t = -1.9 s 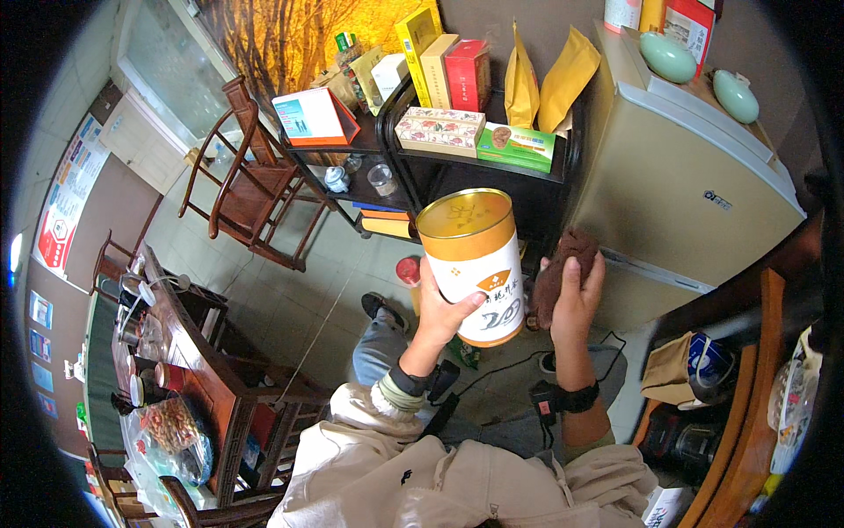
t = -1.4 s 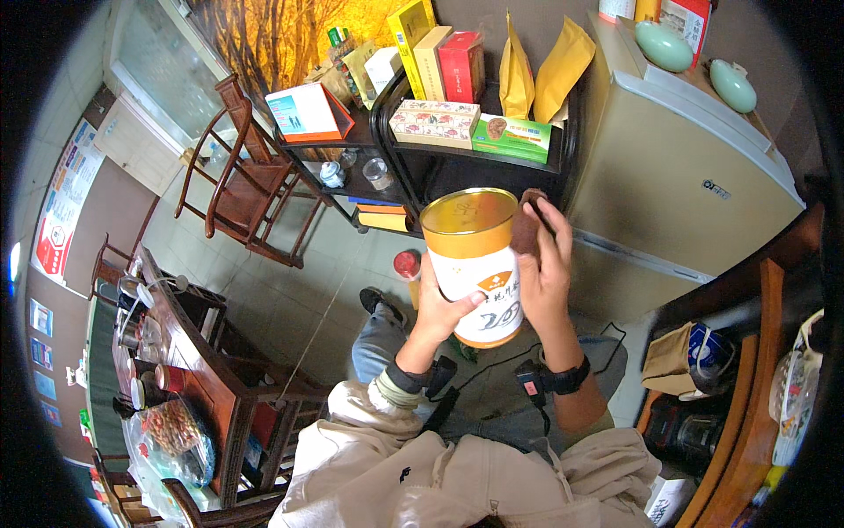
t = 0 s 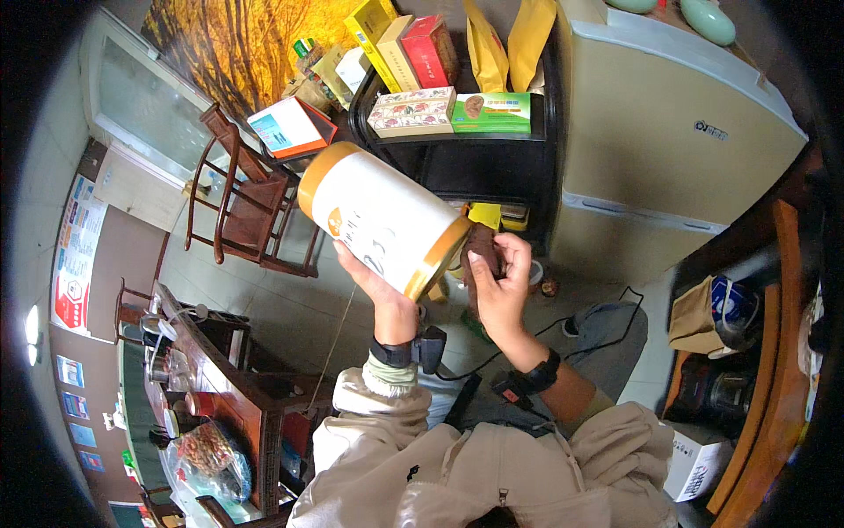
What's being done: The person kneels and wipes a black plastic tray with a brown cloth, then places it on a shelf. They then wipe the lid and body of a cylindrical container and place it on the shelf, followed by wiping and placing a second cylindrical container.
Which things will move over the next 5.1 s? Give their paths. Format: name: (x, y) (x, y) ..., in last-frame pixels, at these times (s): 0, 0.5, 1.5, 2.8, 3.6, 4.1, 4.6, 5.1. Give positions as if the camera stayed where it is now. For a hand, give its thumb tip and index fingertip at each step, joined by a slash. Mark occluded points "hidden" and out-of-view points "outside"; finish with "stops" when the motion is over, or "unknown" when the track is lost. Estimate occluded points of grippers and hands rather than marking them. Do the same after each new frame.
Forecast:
white canister with gold lid: (384, 220) (389, 209) (373, 215) (354, 219) (364, 216) (378, 222) (364, 223) (376, 224)
brown cloth: (480, 257) (480, 242) (485, 238) (430, 280) (438, 289) (485, 250) (453, 291) (490, 251)
left hand: (332, 243)/(359, 205) (328, 231)/(356, 184) (313, 242)/(336, 191) (300, 257)/(324, 198) (311, 246)/(337, 195) (325, 251)/(348, 200) (310, 251)/(339, 200) (324, 256)/(349, 203)
right hand: (470, 255)/(490, 239) (464, 248)/(484, 220) (492, 256)/(494, 229) (435, 298)/(438, 283) (442, 308)/(437, 294) (474, 250)/(485, 231) (451, 297)/(452, 280) (479, 249)/(491, 228)

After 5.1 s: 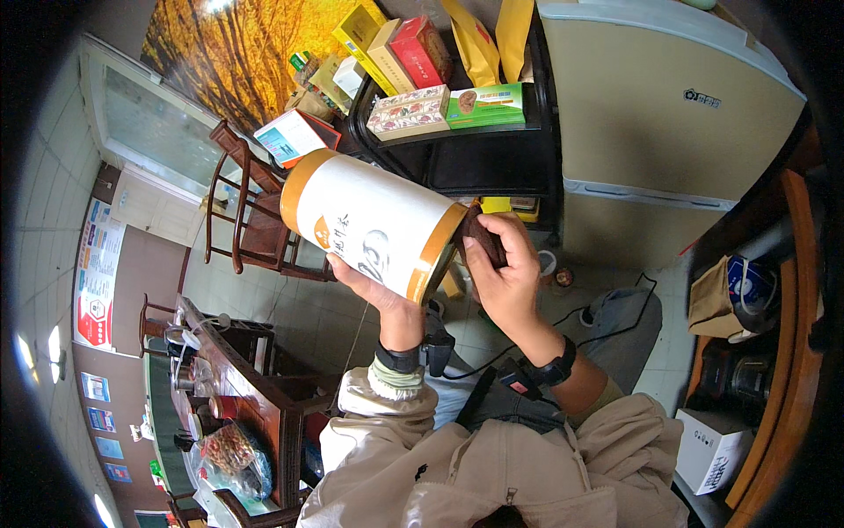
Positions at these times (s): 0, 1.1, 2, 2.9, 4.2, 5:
white canister with gold lid: (373, 224) (380, 229) (477, 227) (499, 171) hidden hidden
brown cloth: (480, 242) (474, 259) (528, 298) (526, 247) stops
left hand: (325, 258)/(347, 207) (336, 267)/(362, 212) (488, 253)/(459, 222) (511, 191)/(476, 163) (462, 154)/(446, 155) (475, 161)/(460, 148)
right hand: (469, 241)/(479, 219) (471, 260)/(472, 244) (513, 265)/(512, 261) (522, 223)/(520, 224) (528, 229)/(529, 225) (529, 231)/(531, 229)

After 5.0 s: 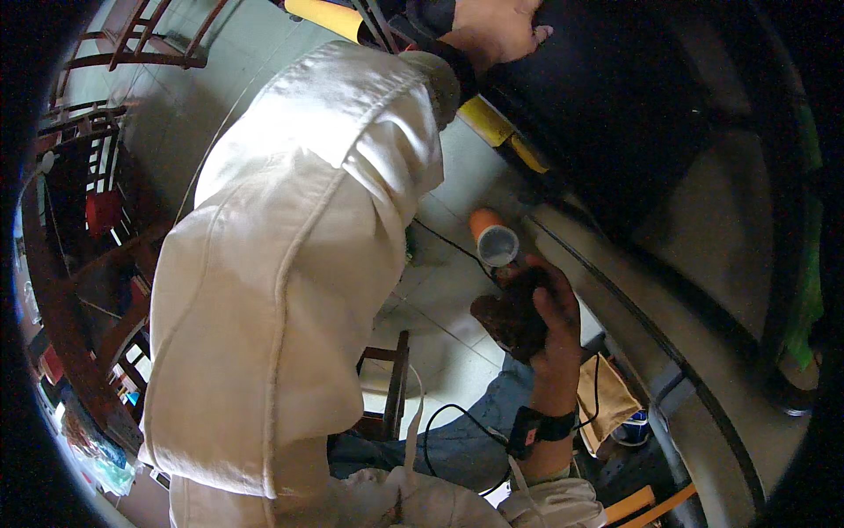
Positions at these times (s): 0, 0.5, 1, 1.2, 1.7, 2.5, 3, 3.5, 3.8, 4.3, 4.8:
brown cloth: (514, 314) (538, 312) (525, 298) (516, 290) (511, 293) (514, 264) (420, 435) (401, 442) (474, 418) outside outside
yellow canister with maroon ends: (387, 139) (387, 139) (387, 139) (387, 139) (398, 135) (410, 253) outside outside outside outside outside
left hand: (547, 29)/outside (569, 41)/outside (435, 204)/(409, 172) (408, 174)/(366, 140) (414, 160)/(379, 114) (375, 248)/(315, 142) outside/(101, 438) outside/(311, 504) outside/(310, 522) outside/(321, 492) outside/(363, 517)
right hand: (536, 291)/(537, 259) (586, 278)/(564, 268) (563, 282)/(548, 264) (540, 294)/(534, 258) (535, 300)/(527, 266) (537, 266)/(545, 240) (515, 425)/(475, 372) (509, 452)/(477, 389) (535, 425)/(536, 387) outside outside

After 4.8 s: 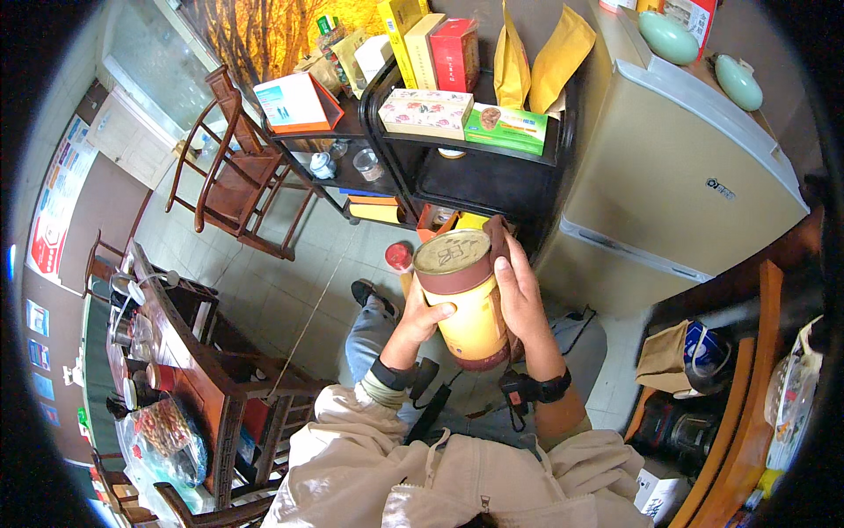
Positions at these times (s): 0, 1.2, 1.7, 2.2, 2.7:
brown cloth: (498, 244) (499, 264) (485, 247) (492, 304) (473, 287)
yellow canister with maroon ends: (464, 298) (457, 288) (460, 284) (423, 257) (431, 258)
left hand: (451, 304)/(442, 249) (422, 283)/(447, 241) (448, 283)/(449, 232) (390, 262)/(396, 222) (415, 273)/(409, 228)
right hand: (496, 261)/(499, 228) (505, 277)/(492, 257) (476, 293)/(470, 255) (493, 318)/(496, 294) (468, 323)/(472, 298)

